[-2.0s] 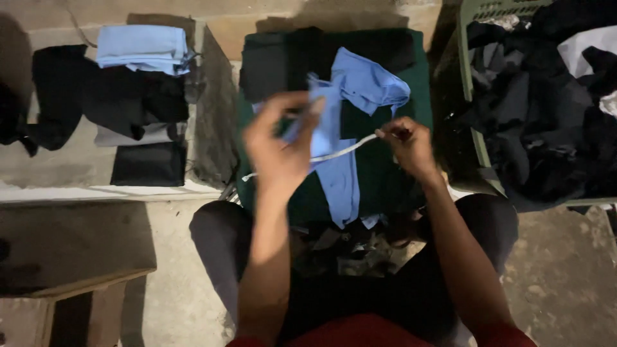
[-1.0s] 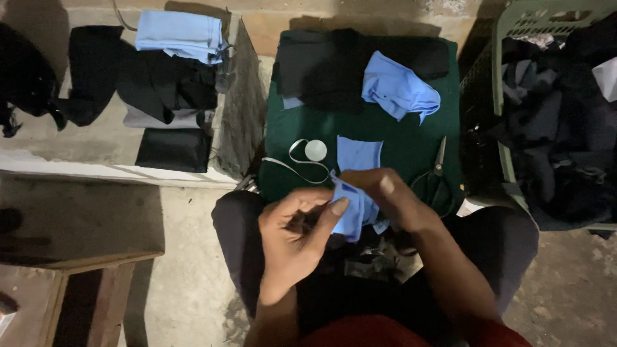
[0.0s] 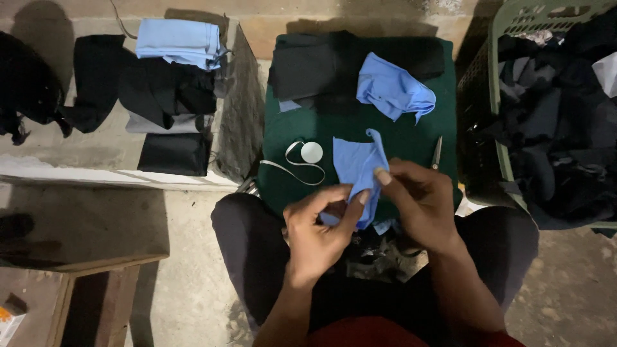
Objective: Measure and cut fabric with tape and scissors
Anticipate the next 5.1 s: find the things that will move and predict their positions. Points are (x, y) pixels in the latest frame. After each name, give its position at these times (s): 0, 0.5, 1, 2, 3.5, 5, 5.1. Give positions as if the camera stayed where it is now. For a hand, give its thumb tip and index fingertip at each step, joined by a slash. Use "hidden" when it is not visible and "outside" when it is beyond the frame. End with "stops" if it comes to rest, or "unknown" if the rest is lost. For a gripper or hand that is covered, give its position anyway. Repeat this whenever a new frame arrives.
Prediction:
light blue fabric piece: (366, 178) (374, 200) (373, 186) (381, 186) (369, 195) (363, 203) (361, 199)
left hand: (366, 192)/(358, 193) (360, 187)/(366, 180) (364, 192)/(368, 183) (369, 180)/(378, 174) (358, 198)/(353, 188) (361, 205)/(353, 162) (368, 211)/(367, 180)
right hand: (376, 173)/(369, 175) (380, 205)/(376, 211) (385, 189)/(382, 178) (380, 190)/(404, 145) (371, 204)/(367, 182) (373, 205)/(366, 190) (368, 205)/(367, 188)

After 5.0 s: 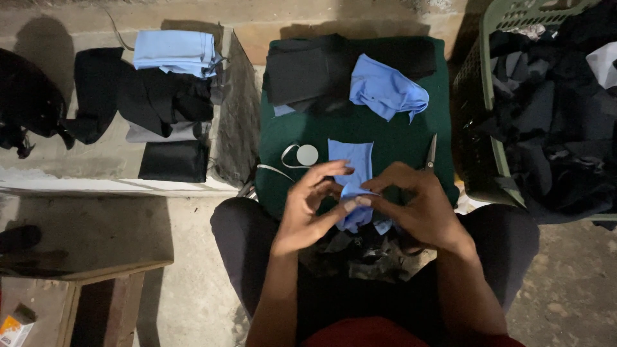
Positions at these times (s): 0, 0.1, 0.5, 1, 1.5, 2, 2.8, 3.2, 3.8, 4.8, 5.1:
light blue fabric piece: (356, 200) (354, 197) (349, 197) (339, 198) (339, 190) (341, 188) (349, 194) (351, 198) (351, 202) (358, 204) (356, 205)
black-handled scissors: (431, 158) (431, 158) (431, 158) (426, 171) (434, 182) (414, 223) (398, 236) (396, 231) (383, 227) (388, 231) (381, 226)
left hand: (354, 203)/(345, 161) (362, 208)/(360, 178) (352, 195)/(350, 198) (340, 182)/(344, 186) (340, 174)/(348, 166) (341, 173)/(349, 165) (351, 190)/(358, 176) (356, 199)/(360, 185) (358, 207)/(353, 207) (360, 204)/(363, 201) (359, 205)/(363, 201)
right hand: (366, 202)/(359, 188) (362, 203)/(359, 186) (387, 161)/(388, 156) (411, 194)/(436, 180) (421, 182)/(450, 171) (462, 238)/(378, 222) (431, 246)/(360, 235) (430, 242)/(357, 234) (421, 241)/(355, 234) (392, 239)/(383, 248) (402, 258)/(364, 237)

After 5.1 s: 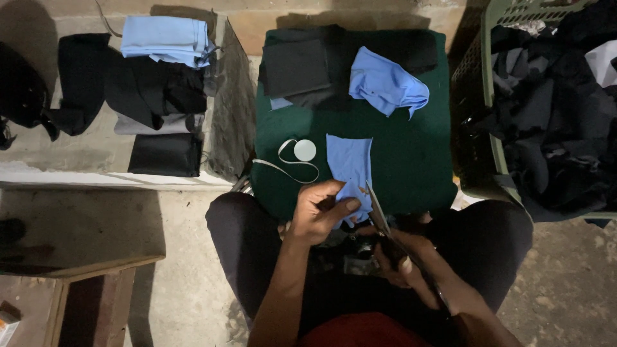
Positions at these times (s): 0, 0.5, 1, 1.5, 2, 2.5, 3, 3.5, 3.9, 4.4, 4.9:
black-handled scissors: (389, 234) (387, 234) (388, 236) (388, 236) (388, 236) (388, 237) (391, 235) (392, 236) (411, 224) (431, 168) (419, 169)
left hand: (356, 202)/(360, 199) (357, 202)/(357, 201) (358, 202)/(354, 208) (359, 204)/(358, 203) (358, 204)/(363, 201) (357, 207)/(360, 202) (360, 207)/(357, 208) (363, 209)/(360, 208) (358, 201)/(363, 190) (349, 183)/(356, 196) (354, 180)/(362, 194)
right hand: (401, 258)/(361, 235) (392, 259)/(360, 239) (390, 260)/(358, 246) (390, 254)/(364, 244) (382, 254)/(363, 255) (387, 253)/(366, 254) (405, 257)/(365, 252) (387, 243)/(372, 246) (408, 237)/(395, 252) (423, 173)/(433, 186) (365, 188)/(367, 177)

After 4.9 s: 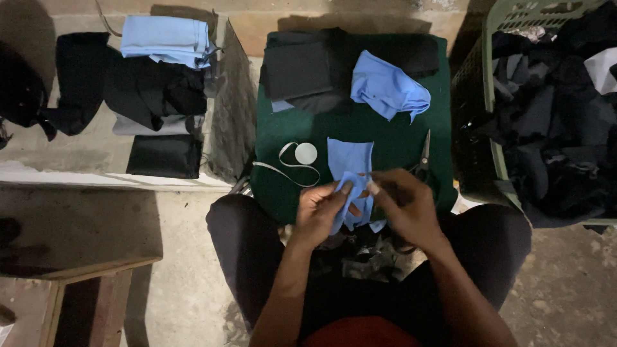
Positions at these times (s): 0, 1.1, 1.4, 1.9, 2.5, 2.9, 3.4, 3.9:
light blue fabric piece: (350, 196) (345, 209) (350, 220) (307, 197) (382, 215) (409, 226) (373, 216) (382, 231)
left hand: (354, 181)/(361, 195) (357, 202)/(356, 207) (348, 210)/(346, 227) (267, 186)/(277, 195) (294, 226)/(298, 224) (344, 250)/(335, 211) (360, 225)/(356, 218) (360, 230)/(359, 223)
right hand: (364, 190)/(367, 178) (348, 226)/(352, 218) (362, 241)/(359, 226) (362, 247)/(358, 243) (443, 209)/(432, 202) (409, 237)/(402, 207) (381, 225)/(382, 193) (374, 251)/(405, 214)

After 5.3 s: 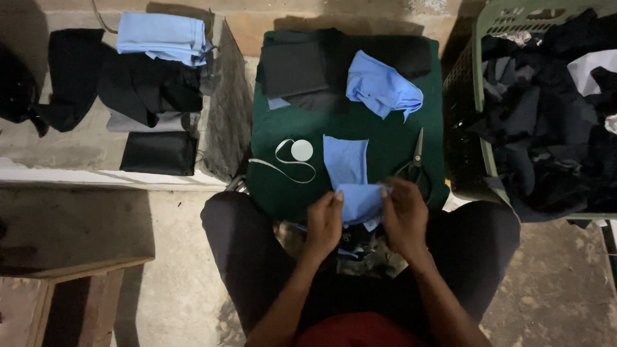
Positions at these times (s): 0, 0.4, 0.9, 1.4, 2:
light blue fabric piece: (361, 203) (355, 202) (363, 211) (368, 250) (352, 194)
left hand: (337, 194)/(348, 211) (338, 180)/(342, 185) (332, 200)/(341, 204) (341, 255)/(345, 243) (331, 179)/(335, 170)
right hand: (382, 192)/(391, 181) (368, 188)/(372, 178) (384, 196)/(399, 181) (415, 250)/(398, 252) (373, 168)/(374, 169)

